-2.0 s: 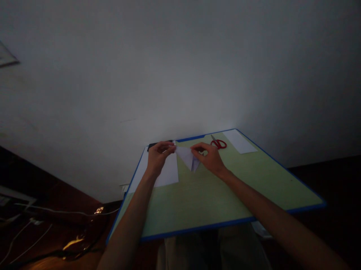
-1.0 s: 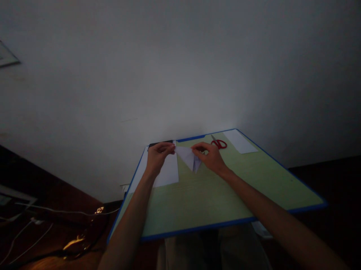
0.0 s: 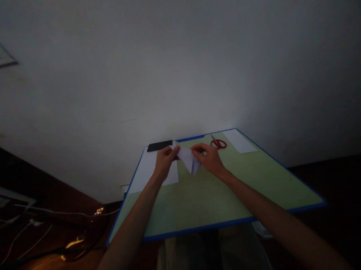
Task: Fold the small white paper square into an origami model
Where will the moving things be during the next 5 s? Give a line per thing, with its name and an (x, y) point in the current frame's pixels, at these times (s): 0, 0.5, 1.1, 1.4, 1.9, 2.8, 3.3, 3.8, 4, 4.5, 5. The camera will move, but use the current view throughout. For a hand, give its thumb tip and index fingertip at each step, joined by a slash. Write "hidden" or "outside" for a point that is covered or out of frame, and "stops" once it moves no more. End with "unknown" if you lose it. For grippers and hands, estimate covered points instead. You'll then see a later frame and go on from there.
folded white origami paper: (188, 158) (188, 158) (191, 153) (192, 151) (193, 151) (190, 154) (189, 158) (188, 158) (187, 159) (187, 160) (190, 154)
left hand: (180, 147)/(180, 152) (185, 151)/(186, 152) (195, 160)/(190, 165) (195, 160)/(189, 164) (194, 159)/(188, 163) (189, 154)/(185, 158) (185, 151)/(183, 157) (181, 148)/(181, 151) (178, 147)/(178, 151) (176, 146)/(176, 149) (198, 165)/(191, 150)
right hand: (193, 151)/(191, 150) (193, 150)/(191, 149) (198, 147)/(196, 146) (201, 145)/(199, 144) (201, 145)/(199, 143) (197, 147)/(195, 146) (195, 150)/(193, 149) (194, 151)/(192, 150) (193, 152)/(191, 151) (192, 153)/(190, 153) (197, 150)/(195, 149)

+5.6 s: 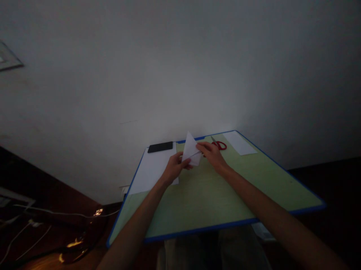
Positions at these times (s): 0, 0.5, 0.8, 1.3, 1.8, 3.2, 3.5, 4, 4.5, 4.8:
folded white origami paper: (192, 151) (193, 149) (189, 152) (195, 170) (195, 171) (192, 161) (194, 166) (196, 162) (198, 158) (197, 160)
left hand: (193, 160)/(190, 155) (187, 152)/(186, 156) (181, 150)/(180, 153) (191, 159)/(189, 162) (189, 159)/(186, 164) (187, 154)/(187, 157) (192, 158)/(190, 160) (189, 159)/(188, 162) (190, 155)/(190, 158) (190, 156)/(187, 161)
right hand: (197, 146)/(195, 146) (194, 149)/(197, 150) (191, 151)/(194, 149) (193, 162)/(194, 163) (198, 164)/(199, 167) (190, 156)/(189, 155) (191, 155)/(192, 156) (195, 151)/(197, 153) (198, 147)/(201, 150) (200, 144)/(199, 151)

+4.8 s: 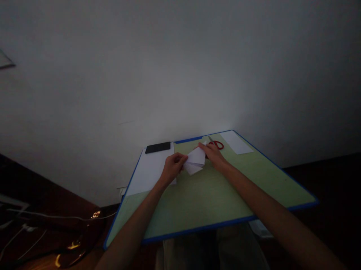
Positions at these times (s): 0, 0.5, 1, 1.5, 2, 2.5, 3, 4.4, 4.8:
folded white origami paper: (195, 160) (192, 157) (191, 154) (195, 156) (196, 157) (196, 158) (196, 156) (190, 155) (194, 156)
left hand: (188, 157)/(185, 161) (186, 154)/(183, 160) (184, 153)/(182, 158) (188, 156)/(185, 161) (190, 159)/(188, 162) (190, 159)/(188, 164) (190, 158)/(187, 159) (188, 156)/(180, 146) (191, 158)/(189, 161)
right hand: (198, 144)/(197, 151) (192, 150)/(193, 149) (190, 155)/(193, 148) (193, 149)/(195, 150) (194, 148)/(195, 149) (194, 152)/(194, 152) (194, 151)/(194, 149) (196, 153)/(193, 142) (195, 147)/(200, 141)

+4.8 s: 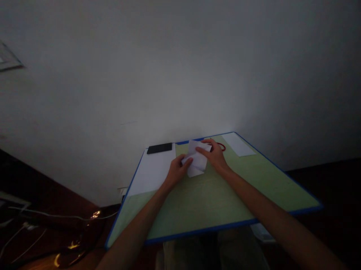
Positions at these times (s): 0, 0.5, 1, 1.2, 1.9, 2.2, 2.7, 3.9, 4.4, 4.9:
folded white origami paper: (196, 157) (192, 158) (190, 164) (190, 162) (193, 157) (195, 159) (193, 165) (191, 168) (190, 165) (191, 165)
left hand: (193, 159)/(191, 162) (187, 155)/(188, 161) (188, 155)/(189, 162) (182, 151)/(186, 156) (189, 155)/(189, 154) stops
right hand: (197, 148)/(202, 143) (194, 155)/(198, 140) (191, 158)/(186, 154) (192, 154)/(186, 153) (194, 151)/(195, 149) (192, 156)/(197, 136) (196, 159)/(198, 155) (199, 173)/(196, 170) (195, 168)/(197, 165) (195, 157)/(197, 156)

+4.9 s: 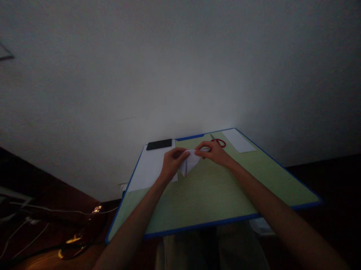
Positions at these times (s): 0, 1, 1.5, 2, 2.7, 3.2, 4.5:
right hand: (194, 153)/(197, 152) (194, 151)/(196, 151) (194, 152)/(196, 152) (195, 152)/(196, 145) (198, 148)/(201, 145) (199, 148)/(200, 145) (192, 153)/(192, 150)

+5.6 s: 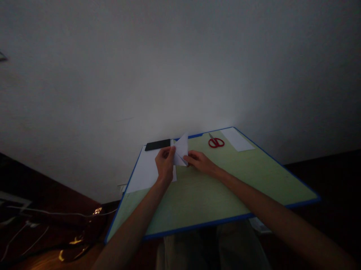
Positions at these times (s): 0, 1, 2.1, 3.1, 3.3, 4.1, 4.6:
folded white origami paper: (181, 151) (187, 148) (189, 152) (196, 156) (198, 159) stops
left hand: (174, 147)/(173, 149) (183, 151)/(179, 152) (184, 152)/(180, 155) (191, 155)/(186, 159) (193, 158)/(187, 160) stops
right hand: (183, 159)/(185, 160) (189, 152)/(192, 149) (195, 144)/(201, 154) (200, 141)/(201, 151) (204, 138)/(203, 149) (199, 139)/(200, 146) (195, 143)/(200, 150)

